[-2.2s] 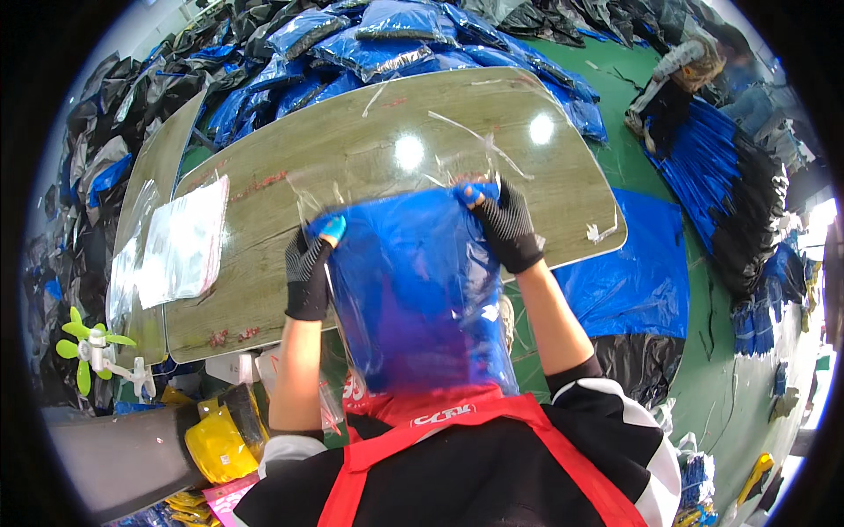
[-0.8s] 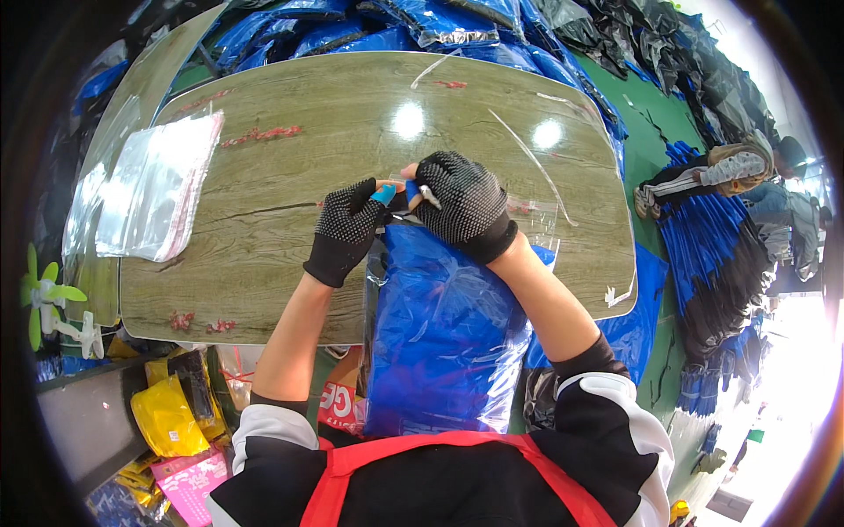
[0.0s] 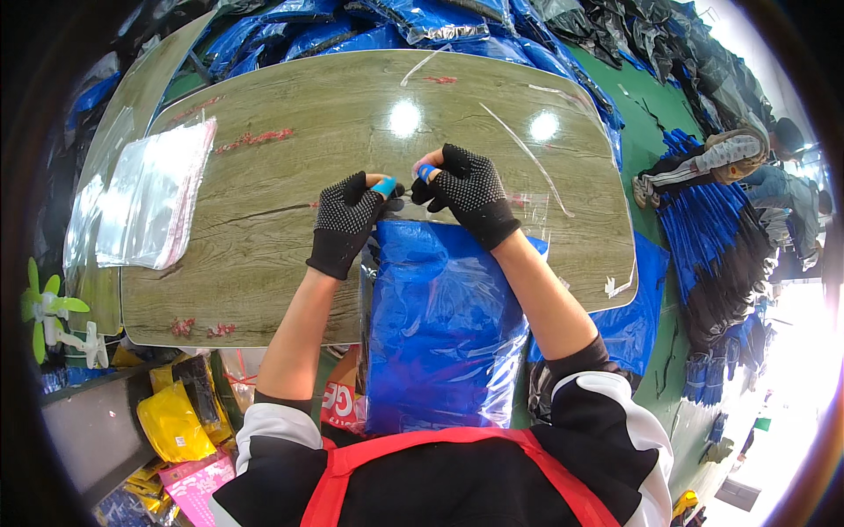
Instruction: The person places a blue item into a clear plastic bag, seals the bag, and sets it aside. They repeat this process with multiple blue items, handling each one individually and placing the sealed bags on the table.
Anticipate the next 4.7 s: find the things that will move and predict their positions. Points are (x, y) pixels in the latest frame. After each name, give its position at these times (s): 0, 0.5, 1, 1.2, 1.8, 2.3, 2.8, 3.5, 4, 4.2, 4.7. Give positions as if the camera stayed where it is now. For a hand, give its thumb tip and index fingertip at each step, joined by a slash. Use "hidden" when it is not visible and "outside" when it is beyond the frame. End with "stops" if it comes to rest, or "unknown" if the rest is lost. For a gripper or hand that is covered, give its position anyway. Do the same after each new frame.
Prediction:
folded blue item in clear plastic bag: (444, 323) (467, 324) (478, 334) (483, 331) (460, 336) (455, 339) (458, 333) outside stops
thin white adhesive backing strip: (638, 259) (700, 289) hidden hidden hidden hidden hidden hidden hidden hidden hidden
left hand: (383, 185)/(392, 185) (385, 175)/(380, 151) (492, 273)/(496, 252) (474, 265)/(471, 241) (430, 253)/(430, 229) (359, 222)/(353, 205) (355, 296)/(352, 259) (451, 266)/(412, 207) (445, 313)/(459, 272) (443, 327)/(460, 282) (486, 339)/(515, 300)
right hand: (436, 173)/(427, 172) (635, 236)/(621, 223) (527, 263)/(514, 255) (521, 282)/(516, 268) (468, 237)/(460, 221) (455, 262)/(459, 259) (482, 344)/(524, 301) (438, 328)/(422, 299) (465, 337)/(468, 323) (455, 359)/(465, 344) (469, 368)/(493, 352)

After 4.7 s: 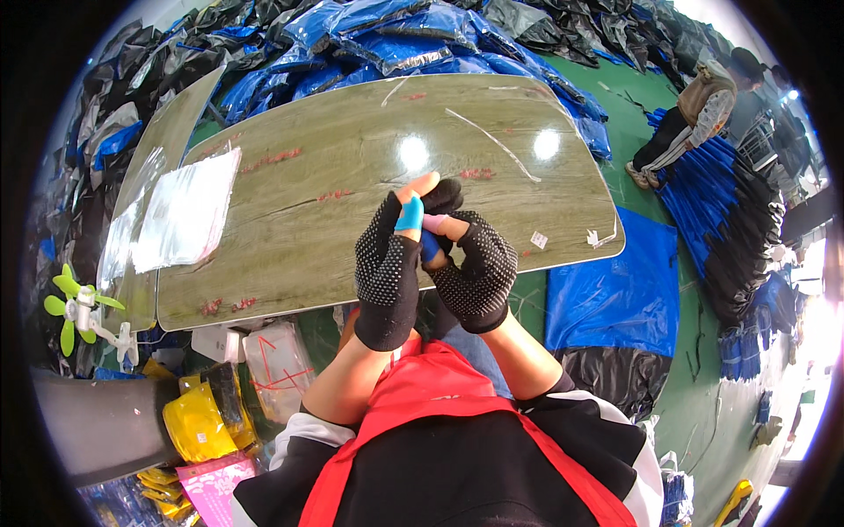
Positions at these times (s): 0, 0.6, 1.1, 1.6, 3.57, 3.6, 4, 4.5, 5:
blue and black tarp bag: (617, 306) (617, 306) (617, 306) (617, 306) (617, 306) (617, 306) (634, 281) (724, 242) (619, 200)
left hand: (405, 199)/(435, 186) (408, 223)/(423, 214) (411, 236)/(411, 219) (415, 211)/(418, 188) (479, 239)/(471, 222) (494, 246)/(487, 218) (497, 148)/(483, 128) (551, 170)/(570, 207) (185, 111)/(211, 105)
right hand: (416, 251)/(421, 220) (432, 255)/(419, 230) (439, 258)/(424, 235) (417, 248)/(433, 216) (538, 291)/(545, 294) (528, 295)/(540, 298) (564, 305)/(572, 303) (697, 216)/(688, 210) (422, 402)/(388, 390)

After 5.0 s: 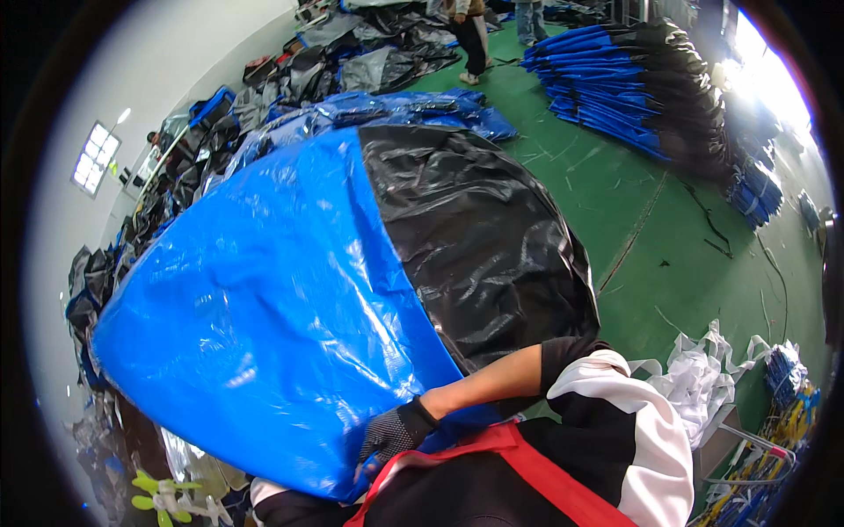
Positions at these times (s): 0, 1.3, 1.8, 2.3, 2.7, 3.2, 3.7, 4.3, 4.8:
blue and black tarp bag: (336, 290) (296, 303) (279, 310) (274, 330) (297, 329) (301, 315) (289, 329) (312, 293) (304, 287)
left hand: (156, 352)/(170, 334) (371, 295)/(359, 279) (363, 272)/(369, 272) (311, 292)/(307, 278) (339, 314)/(320, 294) (423, 297)/(415, 265) (371, 240)/(359, 222) (396, 272)/(384, 243) (299, 267)/(286, 255)
right hand: (372, 476)/(355, 475) (414, 212)/(403, 188) (389, 219)/(398, 232) (384, 239)/(402, 238) (438, 181)/(464, 188) (465, 258)/(430, 230) (324, 191)/(335, 186) (386, 97)/(395, 90) (379, 109)/(386, 98)

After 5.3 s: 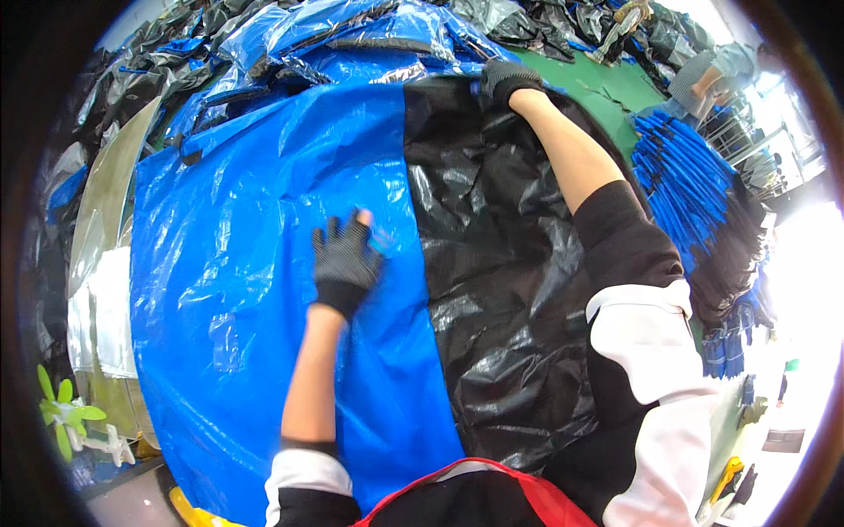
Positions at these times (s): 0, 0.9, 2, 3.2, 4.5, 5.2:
blue and black tarp bag: (382, 277) (370, 302) (333, 352) (487, 314) (504, 341) (484, 318)
left hand: (386, 248)/(370, 216) (439, 309)/(428, 264) (136, 438)/(137, 423) (580, 298)/(602, 250) (570, 325)/(586, 275) (557, 333)/(577, 313)
right hand: (478, 82)/(492, 71) (544, 369)/(525, 345) (509, 303)/(507, 259) (653, 246)/(668, 224) (616, 325)/(621, 287) (559, 258)/(557, 242)

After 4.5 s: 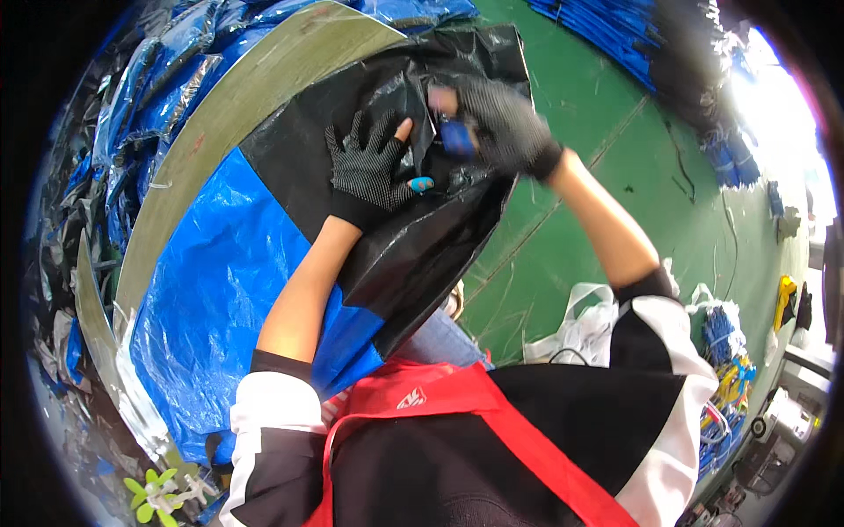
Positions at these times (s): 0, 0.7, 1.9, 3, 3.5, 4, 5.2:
blue and black tarp bag: (323, 244) (330, 225) (239, 308) (299, 269) (303, 255) (226, 323) (258, 338)
left hand: (431, 181)/(411, 120) (427, 196)/(438, 162) (175, 451)/(175, 445) (326, 245)/(291, 198) (380, 239)/(336, 172) (374, 230)/(347, 189) (211, 399)/(186, 385)
right hand: (459, 155)/(437, 108) (384, 119)/(380, 104) (423, 80)/(438, 73) (376, 174)/(364, 139) (525, 121)/(543, 105) (275, 350)/(224, 318) (242, 336)/(218, 299)

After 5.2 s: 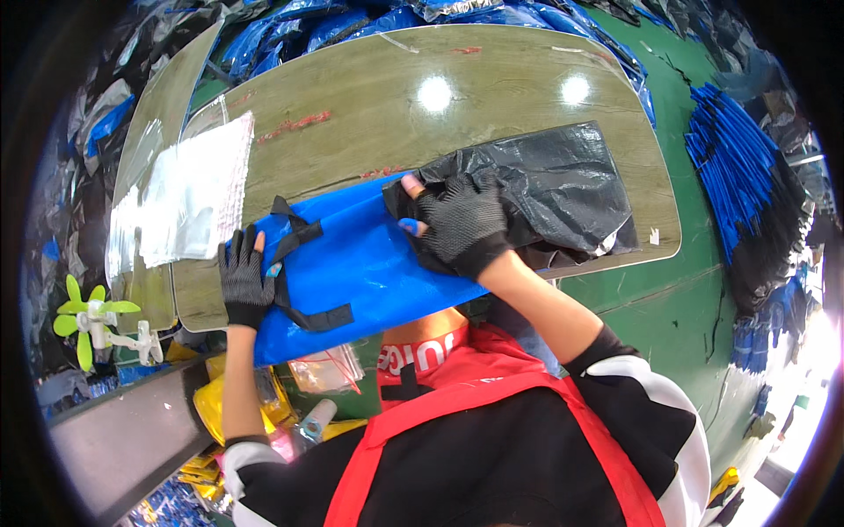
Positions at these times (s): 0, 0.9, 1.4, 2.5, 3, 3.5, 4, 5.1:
blue and black tarp bag: (415, 244) (520, 192) (533, 202) (547, 104) (505, 168) (555, 153) (533, 233) (424, 291)
clear plastic bag: hidden hidden hidden hidden (199, 190) (340, 191) (340, 178) (338, 159)
left hand: (273, 265)/(258, 230) (573, 119)/(544, 101) (586, 160)/(576, 131) (456, 192)/(443, 178) (218, 175)/(215, 176) (352, 260)/(345, 227) (373, 255)/(369, 222) (354, 190)/(347, 191)
right hand: (419, 229)/(421, 179) (441, 254)/(424, 232) (508, 325)/(495, 306) (593, 193)/(582, 187) (564, 208)/(555, 203) (622, 205)/(613, 199) (610, 244)/(591, 223) (503, 279)/(504, 261)

